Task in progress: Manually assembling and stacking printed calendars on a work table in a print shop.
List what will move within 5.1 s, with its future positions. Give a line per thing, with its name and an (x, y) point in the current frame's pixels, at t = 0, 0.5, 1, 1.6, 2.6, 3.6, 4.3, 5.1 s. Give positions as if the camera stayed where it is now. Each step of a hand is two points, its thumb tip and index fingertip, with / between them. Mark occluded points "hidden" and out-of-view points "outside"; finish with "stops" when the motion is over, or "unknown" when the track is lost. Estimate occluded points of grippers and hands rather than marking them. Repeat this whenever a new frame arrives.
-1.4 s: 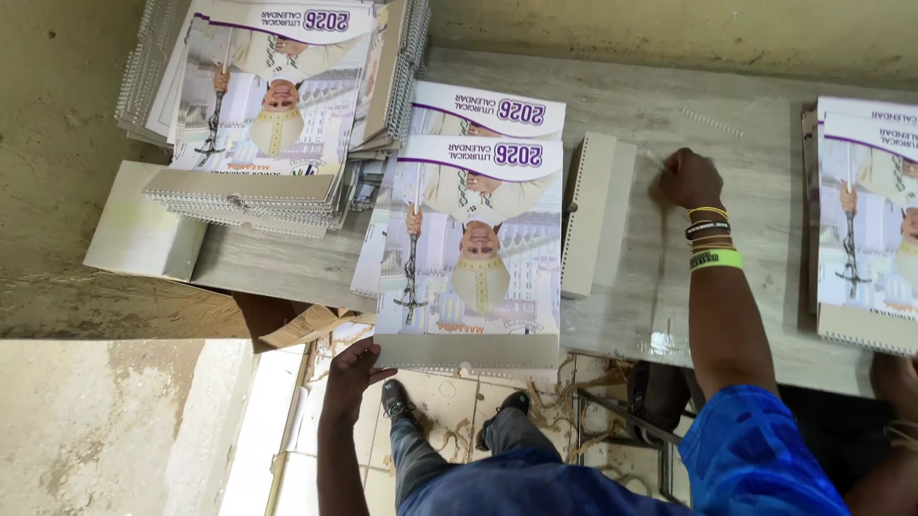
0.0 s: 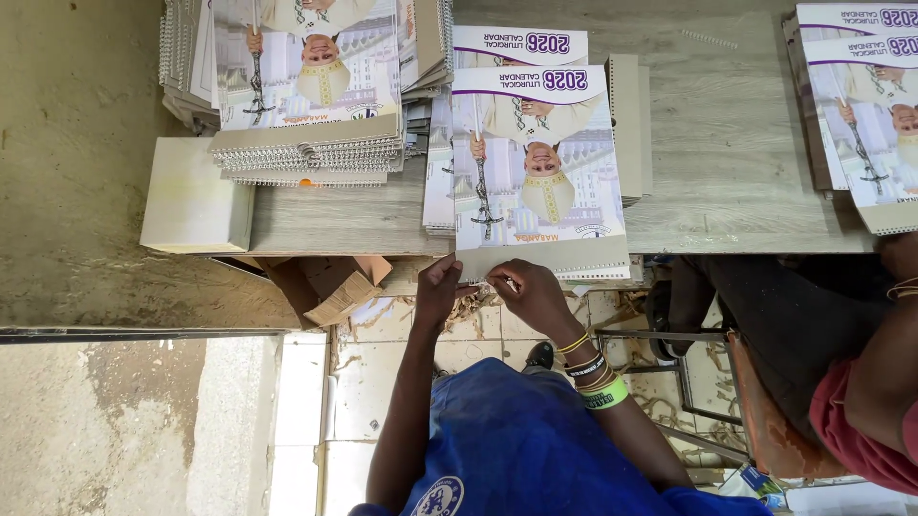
left hand: (457, 263)/(464, 252) (456, 264)/(463, 254) (469, 274)/(468, 256) (489, 281)/(483, 271) (517, 266)/(521, 280) (506, 261)/(508, 271) (535, 253)/(537, 263) (549, 270)/(547, 272)
right hand: (492, 280)/(488, 277) (485, 276)/(483, 275) (482, 279)/(485, 282) (506, 272)/(503, 293) (555, 280)/(554, 303) (683, 84)/(695, 76) (606, 261)/(595, 251) (561, 261)/(571, 272)

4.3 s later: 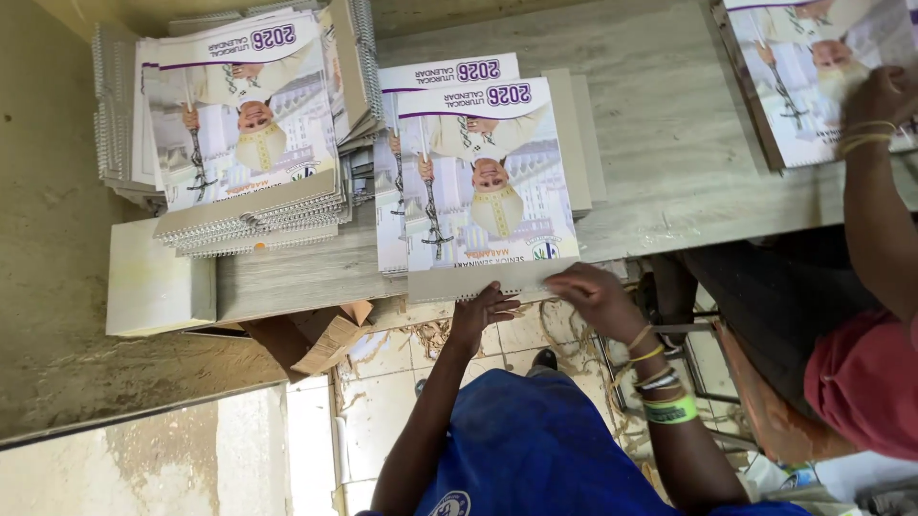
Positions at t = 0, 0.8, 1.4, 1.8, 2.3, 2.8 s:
2026 liturgical calendar with grey cardboard strip: (488, 189) (484, 195) (485, 197) (484, 190) (501, 201) (146, 82)
left hand: (497, 284)/(502, 291) (514, 297)/(513, 299) (509, 295)/(506, 296) (506, 290)/(505, 293) (445, 296)/(444, 297) (137, 202)/(152, 231)
right hand: (562, 285)/(549, 277) (518, 292)/(530, 301) (559, 282)/(556, 294) (555, 274)/(554, 291) (546, 303)/(531, 335) (268, 195)/(275, 216)

